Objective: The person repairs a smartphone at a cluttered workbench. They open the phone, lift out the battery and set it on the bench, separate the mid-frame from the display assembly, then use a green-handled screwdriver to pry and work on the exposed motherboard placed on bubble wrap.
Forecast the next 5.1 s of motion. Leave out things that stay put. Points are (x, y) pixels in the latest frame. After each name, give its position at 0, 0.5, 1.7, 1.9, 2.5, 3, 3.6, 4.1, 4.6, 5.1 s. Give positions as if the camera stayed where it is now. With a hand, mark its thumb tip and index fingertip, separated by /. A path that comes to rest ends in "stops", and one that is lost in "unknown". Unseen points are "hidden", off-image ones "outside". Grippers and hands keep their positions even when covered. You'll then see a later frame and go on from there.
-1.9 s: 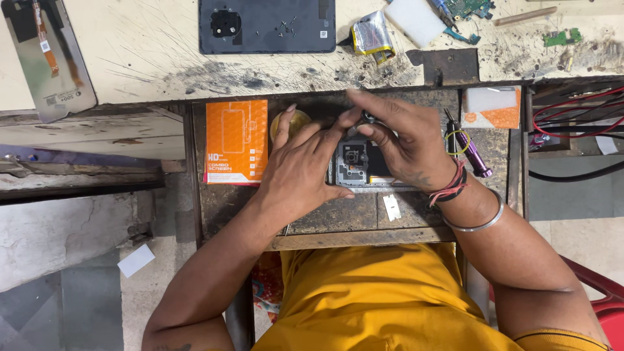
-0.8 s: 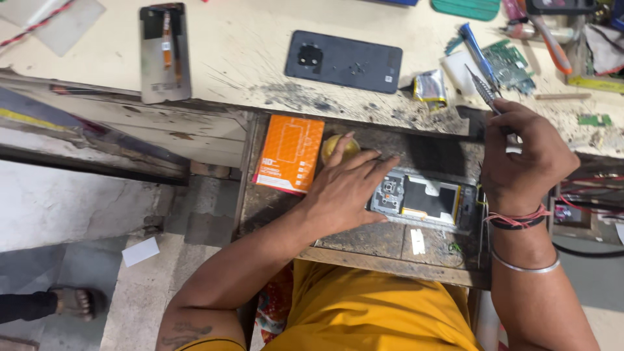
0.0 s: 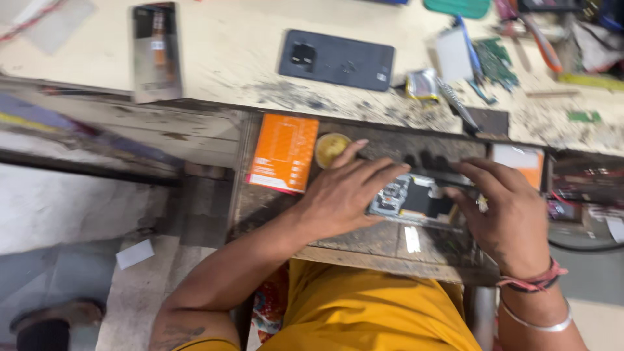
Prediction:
opened smartphone without back cover: (424, 198) (420, 197) (422, 184) (421, 184) (430, 185) (436, 193) (401, 223) (404, 204) (401, 202) (401, 200)
left hand: (384, 224)/(404, 164) (381, 219)/(397, 160) (376, 206)/(375, 138) (373, 206)/(373, 139) (381, 203)/(382, 149) (383, 196)/(387, 179) (427, 243)/(442, 199) (397, 230)/(443, 172) (388, 225)/(433, 174) (391, 218)/(432, 174)
right hand: (450, 192)/(459, 165) (442, 204)/(446, 184) (460, 214)/(457, 182) (460, 216)/(459, 181) (472, 199)/(473, 183) (468, 206)/(474, 193) (421, 220)/(415, 207) outside outside outside

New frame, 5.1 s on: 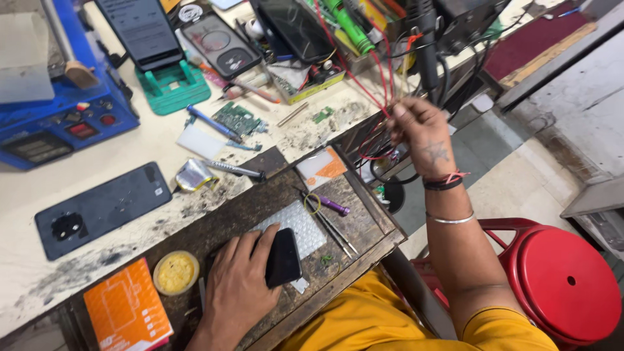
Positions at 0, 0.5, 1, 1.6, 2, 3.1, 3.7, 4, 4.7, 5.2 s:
long thin beige stick: (405, 70) (402, 77) (400, 83) (365, 125) (363, 125) (363, 125) (363, 125) (363, 125) hidden hidden
left hand: (277, 279)/(275, 221) (280, 279)/(272, 220) (289, 277)/(272, 217) (281, 270)/(265, 216) (283, 268)/(262, 216) (286, 273)/(263, 218) (286, 273)/(262, 219) (288, 271)/(262, 220) (282, 271)/(265, 217) (289, 270)/(261, 215)
right hand: (399, 105)/(391, 107) (385, 130)/(380, 126) (378, 145)/(380, 137) (329, 211)/(326, 207) (306, 226)/(306, 222) (296, 232)/(295, 226) (298, 233)/(297, 226) (301, 229)/(300, 223) (314, 218)/(304, 209) (299, 213)/(290, 207)

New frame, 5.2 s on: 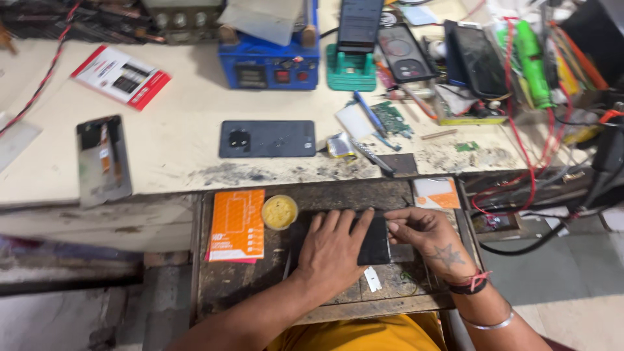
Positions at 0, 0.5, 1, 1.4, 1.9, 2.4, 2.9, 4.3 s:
right hand: (394, 226)/(387, 217) (396, 224)/(390, 214) (391, 226)/(377, 212) (390, 222)/(379, 210) (387, 226)/(381, 218) (389, 225)/(382, 218) (391, 228)/(384, 223) (354, 162)/(352, 154)

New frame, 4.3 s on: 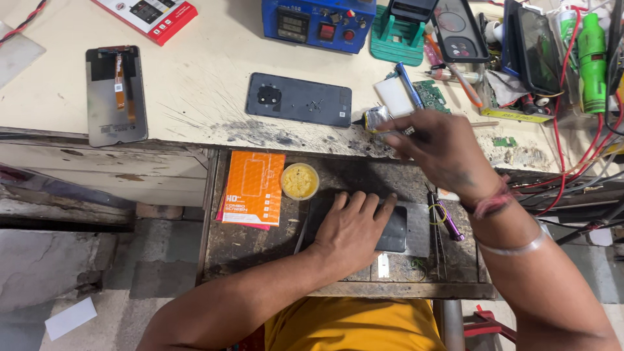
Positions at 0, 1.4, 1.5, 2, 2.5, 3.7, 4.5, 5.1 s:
opened smartphone without back cover: (363, 226) (416, 231) (412, 230) (402, 221) (400, 223) (401, 216) stops
small SIM card tray: (409, 131) (333, 112) stops
left hand: (377, 255)/(388, 194) (411, 258)/(443, 203) (410, 251)/(439, 203) (398, 233)/(418, 204) (392, 232)/(419, 206) (398, 227)/(411, 204) stops
right hand: (387, 141)/(386, 133) (444, 235)/(452, 226) (439, 234)/(447, 223) (437, 225)/(439, 209) (435, 227)/(440, 208) (425, 223)/(438, 206) (427, 219)/(449, 204) (422, 218)/(448, 200)

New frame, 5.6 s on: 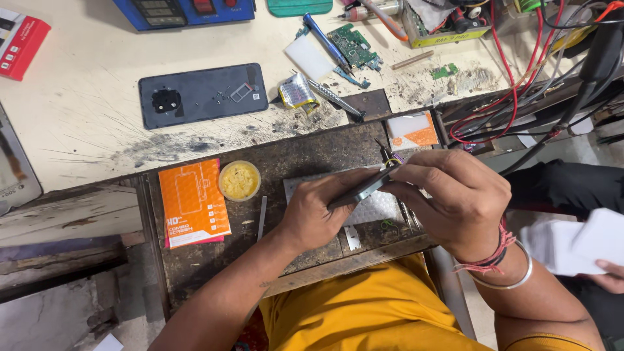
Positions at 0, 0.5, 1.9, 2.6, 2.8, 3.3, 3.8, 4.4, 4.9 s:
opened smartphone without back cover: (363, 187) (369, 189) (369, 194) (372, 193) stops
left hand: (358, 200)/(372, 169) (359, 202)/(376, 170) (366, 202)/(378, 174) (365, 203)/(379, 173) (362, 205)/(379, 174) (370, 204)/(382, 173) (373, 206)/(383, 176) (374, 206)/(387, 175) (364, 204)/(383, 172)
right hand: (389, 183)/(399, 169) (390, 190)/(400, 176) (393, 192)/(401, 177) (398, 191)/(408, 175) (397, 189)/(408, 175) (396, 188)/(408, 174) (404, 196)/(406, 187) (394, 203)/(402, 186) (396, 200)/(397, 189)

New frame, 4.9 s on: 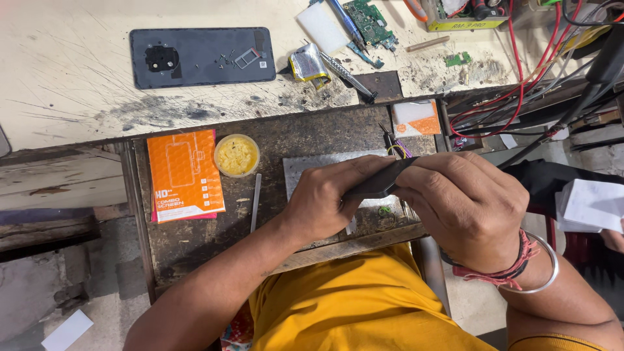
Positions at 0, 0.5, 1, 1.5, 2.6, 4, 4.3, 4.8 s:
opened smartphone without back cover: (380, 179) (377, 181) (376, 176) (376, 176) (365, 162) (334, 153) (321, 151) (315, 151)
left hand: (364, 188)/(389, 157) (371, 189)/(390, 157) (367, 190)/(386, 157) (356, 191)/(382, 159) (361, 177)/(372, 148) (344, 162)/(347, 156) (336, 160)/(339, 152) (335, 156)/(339, 135)
right hand: (403, 185)/(408, 173) (405, 188)/(409, 173) (397, 174)/(421, 156) (396, 176)/(418, 160) (371, 168)/(375, 154) (340, 181)/(356, 175) stops

